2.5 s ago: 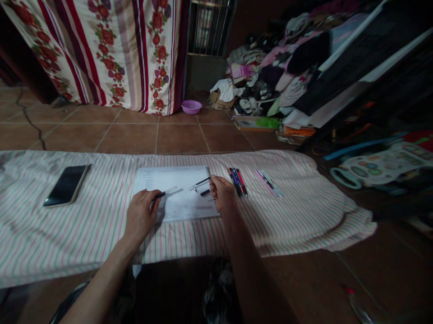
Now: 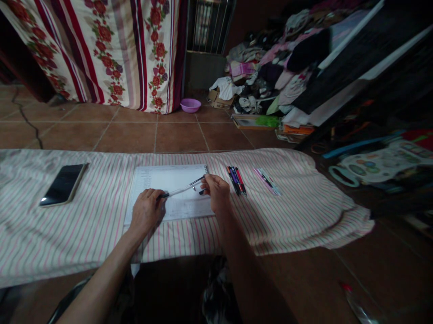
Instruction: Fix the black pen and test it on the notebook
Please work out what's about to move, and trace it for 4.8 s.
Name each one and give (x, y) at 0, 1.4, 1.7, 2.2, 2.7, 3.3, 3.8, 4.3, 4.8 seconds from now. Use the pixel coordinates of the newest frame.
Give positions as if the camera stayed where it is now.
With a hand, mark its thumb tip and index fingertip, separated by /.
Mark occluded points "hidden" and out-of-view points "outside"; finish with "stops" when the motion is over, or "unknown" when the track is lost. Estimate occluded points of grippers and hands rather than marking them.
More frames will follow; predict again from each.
black ink refill: (196, 182) (197, 181) (197, 181) (196, 181) (188, 184) (180, 188) (178, 190) hidden hidden
right hand: (205, 174)/(204, 179) (207, 174)/(205, 178) (207, 175)/(205, 179) (206, 175)/(204, 178) (199, 177)/(197, 181) (187, 183)/(185, 187) (184, 186)/(181, 188) (203, 182)/(201, 179) (210, 191)/(205, 185)

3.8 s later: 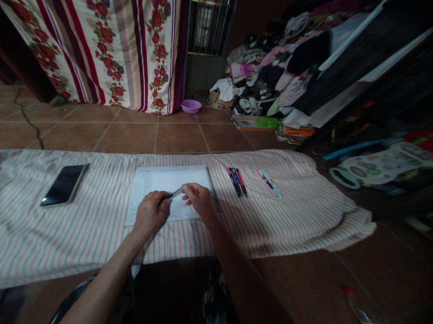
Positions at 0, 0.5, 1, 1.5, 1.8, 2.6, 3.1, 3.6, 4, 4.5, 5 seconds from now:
black pen grip section: (203, 194) (203, 194) (205, 192) (205, 192) (203, 189) (197, 188) (194, 190) stops
right hand: (185, 187)/(182, 190) (204, 183)/(202, 181) (211, 192)/(206, 186) (209, 194)/(205, 190) (205, 193)/(202, 189) (200, 189)/(195, 185) (198, 191)/(193, 187) (197, 192)/(192, 188) stops

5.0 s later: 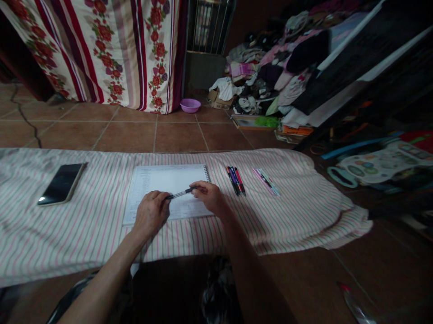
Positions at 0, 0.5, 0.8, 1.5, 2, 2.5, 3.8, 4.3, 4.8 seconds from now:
black pen grip section: (190, 190) (189, 191) (186, 193) (183, 195) (183, 195) (182, 196) (184, 185) stops
right hand: (193, 192)/(189, 188) (192, 193)/(188, 188) (190, 194)/(185, 191) (184, 196)/(180, 194) (185, 196)/(180, 195) (184, 197)/(179, 197) (180, 188)/(182, 191) (181, 189)/(178, 187) (180, 190)/(178, 186)

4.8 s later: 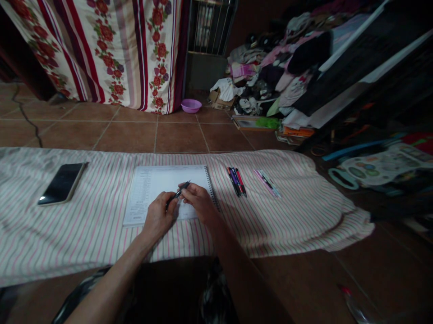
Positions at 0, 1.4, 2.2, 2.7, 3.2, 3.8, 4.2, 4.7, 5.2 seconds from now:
clear pen barrel with black end: (174, 196) (172, 214) outside hidden hidden hidden hidden hidden hidden
black pen grip section: (184, 186) (189, 201) hidden hidden hidden hidden hidden hidden hidden
left hand: (175, 199)/(178, 198) (178, 216)/(182, 214) unknown
right hand: (181, 191)/(179, 187) (181, 209)/(176, 202) unknown

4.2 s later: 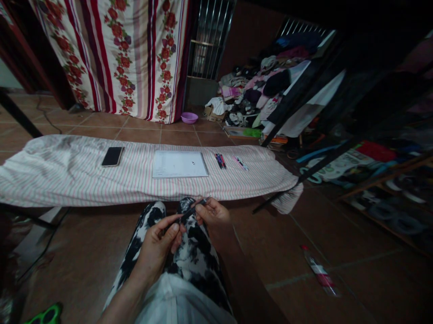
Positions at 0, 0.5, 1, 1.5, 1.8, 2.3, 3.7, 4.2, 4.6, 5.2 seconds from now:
right hand: (195, 205)/(197, 206) (199, 205)/(196, 201) (203, 201)/(202, 198) (200, 201)/(201, 206) (202, 201)/(197, 198) (198, 203)/(198, 204) (199, 204)/(195, 197) (198, 204)/(197, 208) (199, 204)/(196, 199) (199, 204)/(194, 198)

